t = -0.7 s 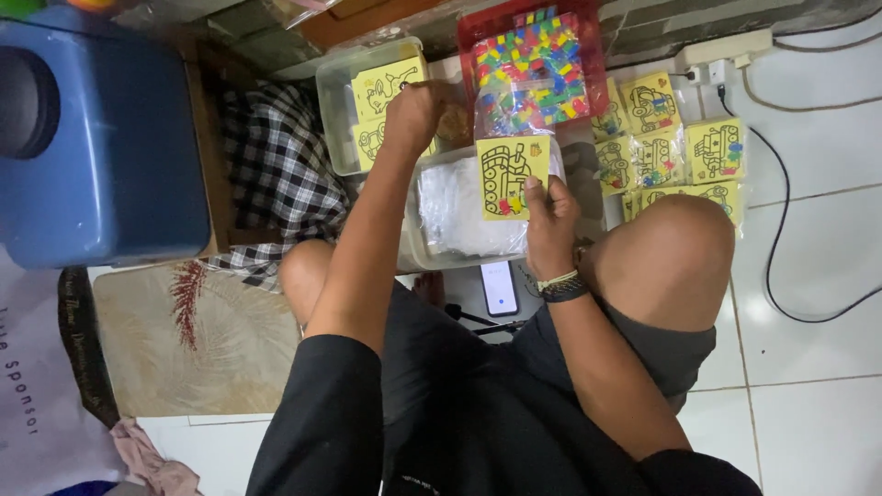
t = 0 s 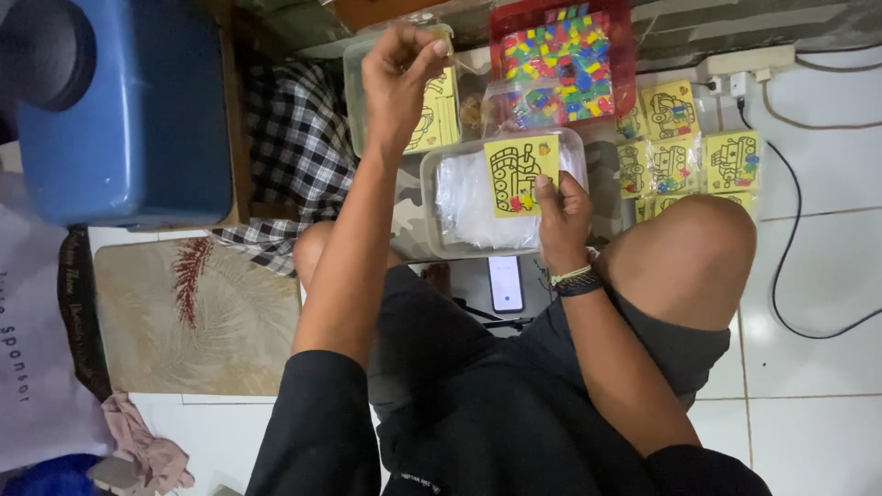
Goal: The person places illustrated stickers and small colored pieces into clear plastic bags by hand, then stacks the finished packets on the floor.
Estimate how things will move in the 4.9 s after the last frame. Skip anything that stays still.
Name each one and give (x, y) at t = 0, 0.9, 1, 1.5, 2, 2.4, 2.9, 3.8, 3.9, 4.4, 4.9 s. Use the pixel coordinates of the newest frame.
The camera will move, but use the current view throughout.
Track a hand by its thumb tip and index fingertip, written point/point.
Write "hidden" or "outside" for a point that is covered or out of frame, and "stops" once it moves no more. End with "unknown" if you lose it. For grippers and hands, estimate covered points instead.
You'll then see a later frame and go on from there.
clear packet with yellow tank sticker and colored pieces: (521, 175) (516, 179) (516, 180) (517, 180) (502, 174) (500, 175) (499, 207) (480, 200) (480, 199) (483, 217) (480, 196)
left hand: (439, 46)/(435, 48) (501, 101)/(493, 100) (504, 112)/(495, 109) (517, 138)/(508, 130) (507, 155)/(500, 143) (489, 153)/(468, 93) (479, 186)/(463, 136) (466, 191)/(473, 174) (464, 190)/(470, 177) (468, 206)/(474, 194) (461, 187)/(456, 173)
right hand: (540, 181)/(535, 191) (535, 184)/(532, 196) (535, 185)/(536, 201) (535, 185)/(533, 198) (523, 189)/(525, 174) (524, 187)/(525, 185) (529, 179)/(525, 186) (508, 189)/(511, 177) (505, 189)/(507, 183) stops

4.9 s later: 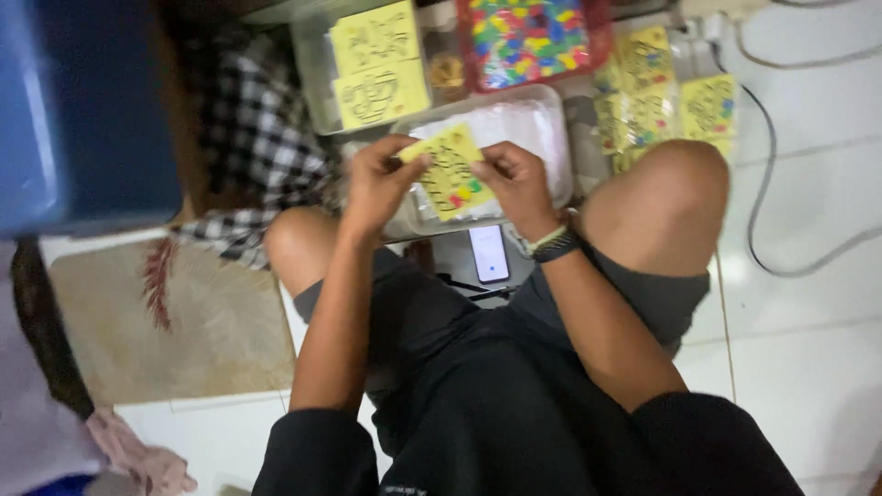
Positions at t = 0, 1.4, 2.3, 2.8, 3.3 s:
clear packet with yellow tank sticker and colored pieces: (451, 171) (669, 104) (634, 127) (655, 131) (655, 131)
left hand: (428, 162)/(422, 148) (668, 82)/(680, 64) (622, 99)/(629, 93) (664, 112)/(679, 91) (460, 188)/(454, 165)
right hand: (473, 165)/(477, 159) (687, 185)/(694, 170) (812, 174)/(794, 163) (746, 187)/(702, 179) (556, 150)/(550, 138)

